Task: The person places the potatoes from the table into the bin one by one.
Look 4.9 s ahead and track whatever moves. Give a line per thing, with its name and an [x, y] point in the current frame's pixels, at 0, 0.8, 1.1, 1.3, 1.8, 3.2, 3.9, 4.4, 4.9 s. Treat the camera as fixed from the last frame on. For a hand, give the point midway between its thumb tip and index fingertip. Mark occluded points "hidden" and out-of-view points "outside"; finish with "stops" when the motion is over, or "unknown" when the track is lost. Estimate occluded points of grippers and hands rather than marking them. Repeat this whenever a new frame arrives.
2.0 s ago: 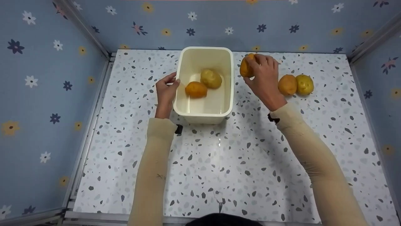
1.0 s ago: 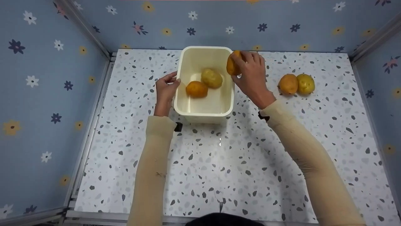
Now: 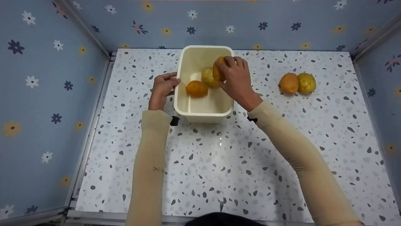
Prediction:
dark orange potato: [220, 69] [215, 79] hidden hidden hidden [211, 100] [215, 98] stops
right hand: [212, 69] [211, 76] [209, 76] [209, 76] [208, 82] [209, 84] [219, 65] [233, 65] [250, 74]

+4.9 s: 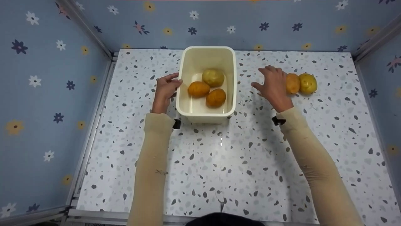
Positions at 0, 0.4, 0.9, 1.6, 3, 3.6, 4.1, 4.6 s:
light orange potato: [291, 83] [291, 83] [291, 83] [290, 83] [288, 83] [281, 72] [270, 66] [259, 61]
right hand: [251, 74] [263, 79] [275, 83] [282, 82] [283, 80] [276, 71] [265, 65] [255, 60]

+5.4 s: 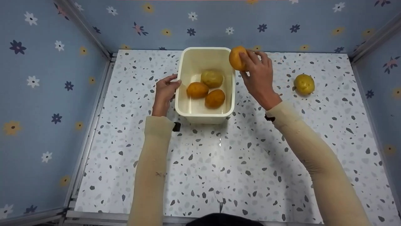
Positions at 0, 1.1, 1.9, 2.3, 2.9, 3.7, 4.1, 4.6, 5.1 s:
light orange potato: [239, 58] [211, 73] [200, 89] [197, 93] [194, 97] [203, 108] stops
right hand: [235, 58] [209, 69] [193, 84] [194, 91] [188, 91] [191, 88] [200, 77] [219, 65] [241, 67]

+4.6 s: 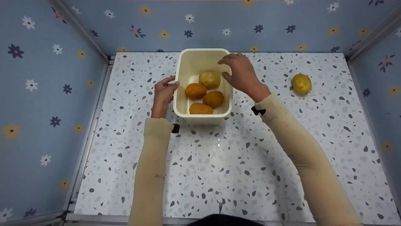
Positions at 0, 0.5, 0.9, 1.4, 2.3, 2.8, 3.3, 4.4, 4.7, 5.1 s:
yellow potato: [301, 84] [301, 84] [301, 84] [301, 84] [301, 84] [300, 83] [300, 83] [295, 84] [290, 80] [283, 73]
right hand: [216, 66] [238, 67] [247, 73] [258, 80] [287, 83] [296, 82] [295, 80] [290, 80] [286, 77] [279, 70]

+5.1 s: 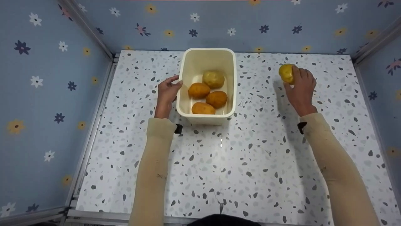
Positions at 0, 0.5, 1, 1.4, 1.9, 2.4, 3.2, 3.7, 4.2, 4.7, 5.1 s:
yellow potato: [288, 74] [278, 65] [265, 57] [252, 53] [232, 58] [215, 62] [202, 64] [200, 64] [199, 69] [198, 70] [201, 77]
right hand: [284, 71] [273, 63] [261, 55] [247, 51] [227, 57] [210, 61] [197, 60] [196, 61] [195, 66] stops

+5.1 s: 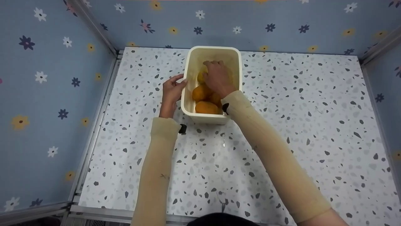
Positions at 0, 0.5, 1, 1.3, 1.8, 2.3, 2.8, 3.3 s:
right hand: [200, 65] [200, 64] [203, 57] [210, 48] [242, 50] [263, 63] [273, 73] [278, 84]

